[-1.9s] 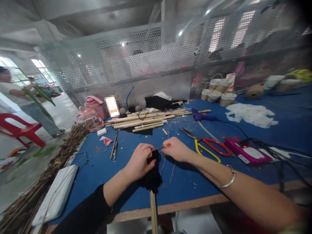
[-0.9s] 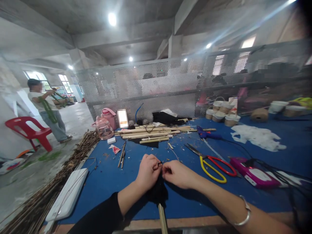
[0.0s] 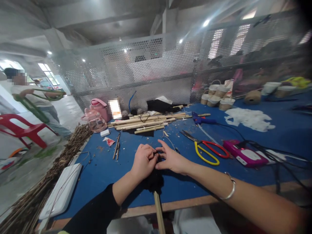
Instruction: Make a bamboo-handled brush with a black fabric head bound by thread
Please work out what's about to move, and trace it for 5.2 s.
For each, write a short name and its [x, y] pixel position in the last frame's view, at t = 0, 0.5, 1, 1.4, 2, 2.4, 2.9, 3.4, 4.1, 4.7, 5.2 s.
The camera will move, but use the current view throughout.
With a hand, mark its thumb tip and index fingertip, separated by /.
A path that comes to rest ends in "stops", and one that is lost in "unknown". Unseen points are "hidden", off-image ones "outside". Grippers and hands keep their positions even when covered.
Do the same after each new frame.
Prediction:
bamboo brush with black fabric head: [155, 183] [153, 181] [153, 180] [151, 177] [158, 173] [159, 173] [160, 172] [160, 174] [160, 173] stops
thin grey thread: [158, 154] [156, 151] [150, 165] [148, 148] [153, 143] [154, 140] [159, 145] [165, 149] [169, 152] [160, 153] [158, 150]
left hand: [156, 155]/[149, 162] [152, 147]/[157, 156] [145, 143]/[151, 153] [147, 145]/[151, 141] [156, 153]/[158, 156] [157, 145]/[158, 153] [160, 146]/[160, 155] [161, 154]/[166, 157] [156, 158]/[164, 158] [155, 154]/[161, 153] [154, 150]/[154, 154]
right hand: [157, 168]/[157, 141] [160, 142]/[166, 150] [150, 158]/[159, 154] [148, 152]/[153, 158] [152, 145]/[158, 150] [154, 142]/[158, 146] [161, 140]/[160, 144] [167, 133]/[165, 139] [174, 128]/[177, 137] [162, 158]/[161, 150] [162, 148]/[163, 149]

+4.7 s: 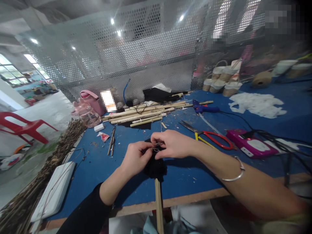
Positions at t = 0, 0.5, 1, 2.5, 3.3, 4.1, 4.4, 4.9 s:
thin grey thread: [156, 148] [153, 145] [156, 149] [161, 157] [161, 152] [163, 163] [163, 163] [157, 156]
left hand: [151, 149]/[157, 148] [149, 146]/[150, 150] [157, 156]/[161, 148] unknown
right hand: [157, 154]/[157, 146] [159, 142]/[159, 144] [158, 146]/[159, 146] [159, 151]/[163, 155] [161, 155]/[163, 154] [161, 142]/[159, 144] [162, 150]/[156, 149] [159, 158]/[161, 160]

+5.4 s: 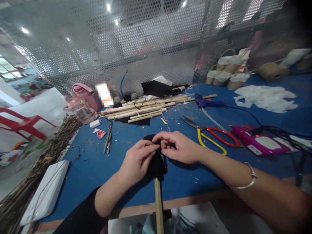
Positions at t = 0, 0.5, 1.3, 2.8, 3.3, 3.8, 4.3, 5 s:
thin grey thread: [162, 156] [156, 152] [154, 151] [159, 153] [156, 147] [155, 149] [155, 151] [156, 145]
left hand: [153, 152]/[162, 147] [158, 164]/[168, 159] [137, 138]/[142, 147] [145, 143]/[150, 143] [138, 139]/[142, 146] [143, 140]/[139, 148] [140, 142]/[139, 150] [158, 149]/[155, 156]
right hand: [163, 151]/[155, 145] [159, 148]/[152, 140] [165, 144]/[178, 145] [163, 159]/[175, 164] [166, 135]/[175, 144] [163, 133]/[178, 141] [162, 135]/[175, 140] [154, 146]/[156, 148]

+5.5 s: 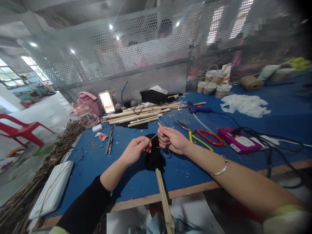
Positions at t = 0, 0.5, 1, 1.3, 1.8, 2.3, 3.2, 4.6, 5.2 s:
bamboo brush with black fabric head: [156, 161] [149, 163] [154, 165] [155, 167] [154, 167] [153, 164] [146, 162] stops
thin grey thread: [155, 141] [150, 144] [159, 149] [158, 145] [156, 143] [155, 142] [152, 140] [148, 147] [143, 147]
right hand: [159, 126]/[164, 136] [160, 129]/[164, 140] [164, 126]/[167, 137] [162, 125]/[166, 136] [163, 125]/[167, 135] [162, 127]/[167, 138] [162, 127]/[168, 138] [160, 128]/[167, 137] [159, 132]/[172, 135]

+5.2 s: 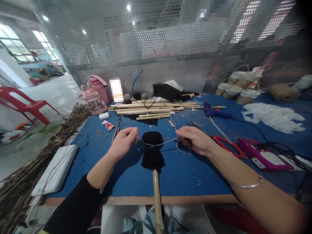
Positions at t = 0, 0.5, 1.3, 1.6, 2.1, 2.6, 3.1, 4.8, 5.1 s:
bamboo brush with black fabric head: [154, 161] [149, 149] [150, 154] [154, 157] [154, 157] [149, 189] [144, 162] [164, 175] [161, 135]
thin grey thread: [157, 145] [158, 135] [158, 141] [167, 149] [177, 151] [177, 151] [140, 162] [150, 173] [156, 142]
left hand: [139, 130]/[139, 138] [120, 119]/[121, 136] [123, 118]/[119, 134] [146, 160]/[142, 169] [147, 137]/[146, 128] [147, 163]/[148, 151] [124, 161]/[127, 153] [135, 164]/[133, 153] [147, 152]/[149, 137]
right hand: [175, 131]/[188, 137] [177, 129]/[195, 132] [178, 134]/[194, 133] [175, 142]/[186, 140] [152, 151]/[149, 148] [144, 179]/[139, 165] [158, 174]/[160, 176] [186, 165]/[176, 164] [171, 113]/[170, 126]

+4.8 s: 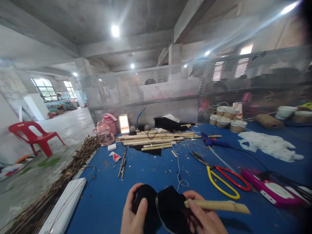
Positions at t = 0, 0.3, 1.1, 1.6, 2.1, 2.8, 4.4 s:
bamboo brush with black fabric head: [172, 208] [164, 165] [164, 178] [153, 153] [156, 160] [139, 147] hidden
thin grey thread: [159, 211] [162, 174] [154, 179] [168, 169] [152, 164] [168, 174] hidden
red and yellow handled scissors: [217, 174] [217, 174] [217, 174] [217, 174] [217, 174] [214, 173] [195, 183]
left hand: [144, 196]/[140, 186] [154, 182]/[155, 168] [154, 184]/[157, 181] [148, 161]/[152, 163] [154, 169]/[146, 150] [138, 154]/[147, 158] unknown
right hand: [190, 197]/[183, 199] [169, 146]/[171, 157] [162, 158]/[163, 159] [166, 153]/[167, 143] [163, 165]/[165, 167] [214, 174]/[216, 168] [193, 163]/[176, 177]

